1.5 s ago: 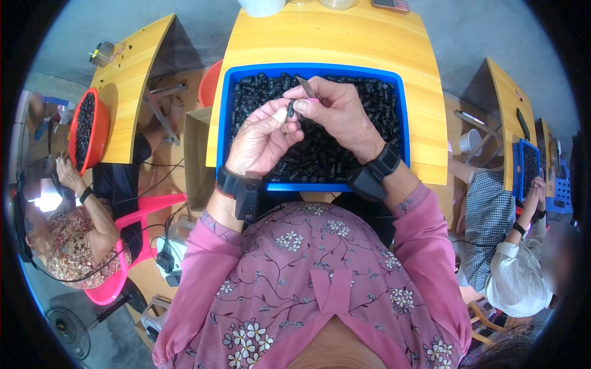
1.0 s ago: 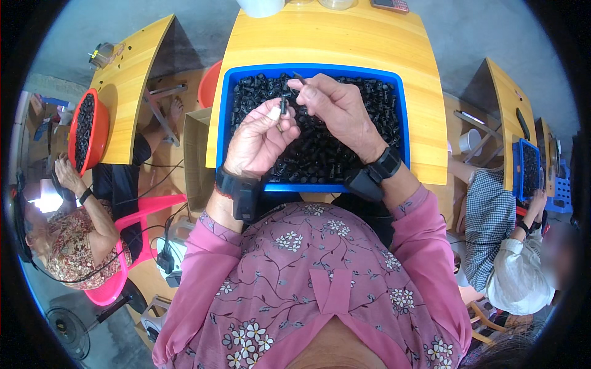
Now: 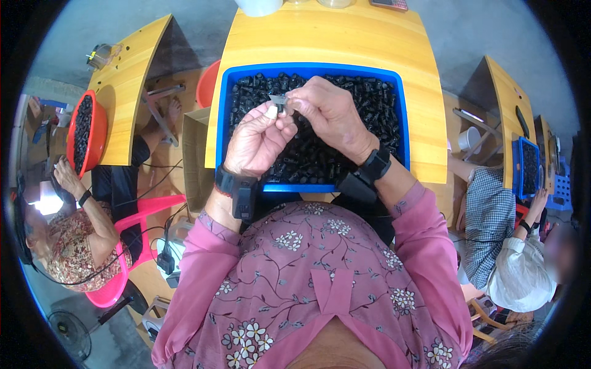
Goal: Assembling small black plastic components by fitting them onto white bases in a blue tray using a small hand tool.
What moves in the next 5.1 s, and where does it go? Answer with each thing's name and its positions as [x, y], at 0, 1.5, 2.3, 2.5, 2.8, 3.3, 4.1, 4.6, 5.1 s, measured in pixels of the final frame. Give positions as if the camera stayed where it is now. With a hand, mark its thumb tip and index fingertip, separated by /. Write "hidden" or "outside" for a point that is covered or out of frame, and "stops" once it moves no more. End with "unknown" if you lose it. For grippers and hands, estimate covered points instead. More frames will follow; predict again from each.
small knife with pink handle: [286, 100] [287, 102] [284, 108] [292, 100] [308, 98] [300, 112] [305, 104] [294, 92] [275, 117]
small black plastic part: [280, 105] [280, 107] [279, 103] [279, 104] [223, 114] [196, 160] hidden hidden hidden
left hand: [270, 110]/[278, 101] [268, 111]/[276, 103] [269, 108]/[277, 99] [271, 107]/[278, 100] [215, 122]/[222, 100] [193, 159]/[193, 155] [266, 117]/[274, 107] [265, 112]/[273, 106] [260, 115]/[264, 106]
right hand: [298, 107]/[293, 102] [298, 106]/[294, 100] [294, 110]/[289, 104] [302, 104]/[300, 98] [308, 107]/[314, 100] [296, 120]/[294, 114] [289, 112]/[291, 104] [294, 106]/[293, 91] [289, 120]/[286, 113]

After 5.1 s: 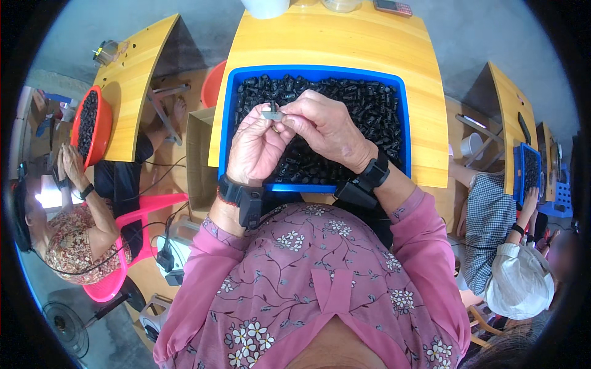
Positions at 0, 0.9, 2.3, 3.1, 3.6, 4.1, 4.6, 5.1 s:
small knife with pink handle: [279, 116] [279, 113] [305, 106] [303, 110] [295, 113] [307, 101] [314, 91] [310, 96]
small black plastic part: [273, 109] [273, 111] [279, 110] [176, 139] hidden hidden hidden hidden
left hand: [264, 114]/[268, 106] [267, 114]/[269, 108] [269, 107]/[282, 109] [169, 141]/[174, 140] [183, 154]/[184, 151] [268, 118]/[279, 112] [274, 110]/[285, 118] [278, 113]/[287, 115]
right hand: [292, 119]/[290, 112] [291, 116]/[286, 109] [289, 113]/[289, 101] [302, 116]/[302, 109] [294, 121]/[295, 113] [292, 115]/[291, 112] [296, 103]/[297, 101] [296, 107]/[290, 102]

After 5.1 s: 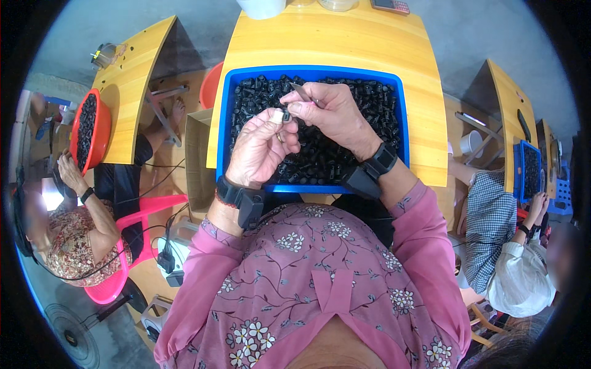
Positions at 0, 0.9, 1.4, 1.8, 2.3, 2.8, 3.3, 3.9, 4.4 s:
small knife with pink handle: [307, 97] [301, 102] [281, 116] [285, 108] [298, 104] [296, 99] [280, 119] stops
small black plastic part: [285, 115] [284, 110] [275, 108] stops
left hand: [275, 114]/[284, 116] [276, 116]/[284, 110] [265, 115]/[270, 105] [266, 115]/[268, 107] [269, 114]/[278, 106] [271, 117]/[279, 111] [266, 117]/[270, 106] stops
right hand: [292, 108]/[286, 103] [294, 108]/[289, 99] [288, 120]/[284, 105] [293, 111]/[287, 98] [289, 113]/[289, 99] [294, 105]/[291, 102] [290, 121]/[287, 115] stops

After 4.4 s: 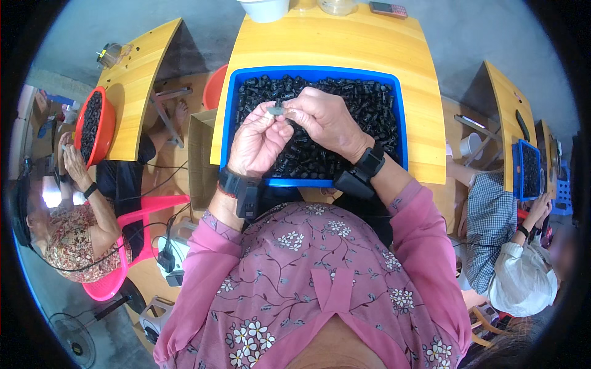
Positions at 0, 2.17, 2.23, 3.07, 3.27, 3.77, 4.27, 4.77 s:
small knife with pink handle: [284, 112] [306, 108] [308, 102] [306, 93] [302, 103] [301, 98] [305, 93] [292, 102]
small black plastic part: hidden hidden hidden [290, 113] [287, 114] [288, 112] [281, 109] [277, 108]
left hand: [269, 112]/[272, 105] [188, 159]/[189, 160] [188, 159]/[190, 161] [276, 114]/[283, 112] [276, 115]/[281, 113] [276, 115]/[280, 112] [271, 112]/[279, 110] [268, 109]/[276, 108]
right hand: [293, 112]/[290, 110] [299, 115]/[303, 110] [298, 110]/[300, 104] [295, 101]/[290, 94] [291, 107]/[288, 100] [295, 106]/[290, 102] [295, 104]/[292, 99] [292, 108]/[287, 100]

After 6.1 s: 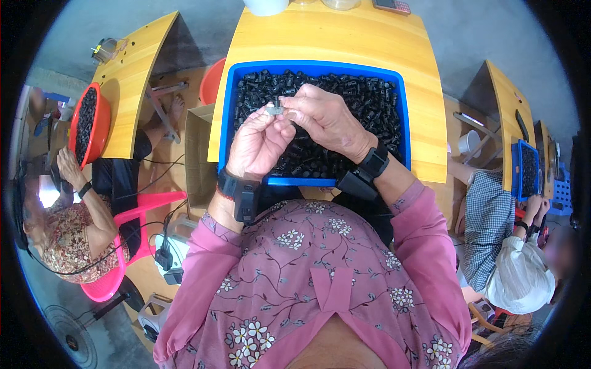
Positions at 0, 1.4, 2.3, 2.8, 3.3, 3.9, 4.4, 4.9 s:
small knife with pink handle: [283, 111] [311, 87] [308, 90] [304, 102] [303, 99] [305, 102] [298, 101] [292, 87]
small black plastic part: [277, 104] [250, 114] hidden hidden hidden hidden hidden hidden
small black plastic part: hidden hidden [291, 100] [286, 109] [287, 109] [289, 111] [283, 104] [276, 105]
left hand: [268, 111]/[272, 104] [240, 115]/[246, 115] [175, 136]/[177, 131] [270, 111]/[277, 107] [276, 113]/[278, 108] [278, 112]/[284, 110] [271, 109]/[278, 106] [270, 107]/[278, 105]
right hand: [293, 115]/[285, 102] [304, 94]/[304, 92] [300, 104]/[294, 98] [296, 111]/[293, 103] [295, 109]/[293, 101] [294, 109]/[292, 103] [289, 107]/[291, 101] [295, 96]/[293, 95]

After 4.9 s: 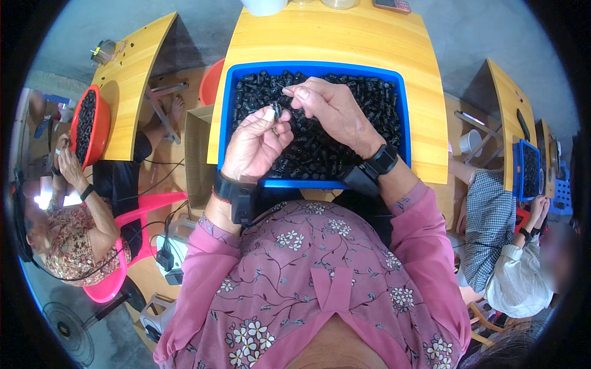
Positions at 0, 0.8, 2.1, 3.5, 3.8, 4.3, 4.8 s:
small knife with pink handle: [292, 91] [278, 113] [277, 112] [276, 114] [280, 111] [278, 112] [275, 114]
left hand: [270, 111]/[278, 109] [265, 113]/[271, 108] stops
right hand: [295, 100]/[293, 99] [287, 117]/[284, 106] [286, 117]/[283, 107] [286, 119]/[282, 111] [289, 117]/[284, 107] [289, 115]/[284, 106] [286, 119]/[282, 109]

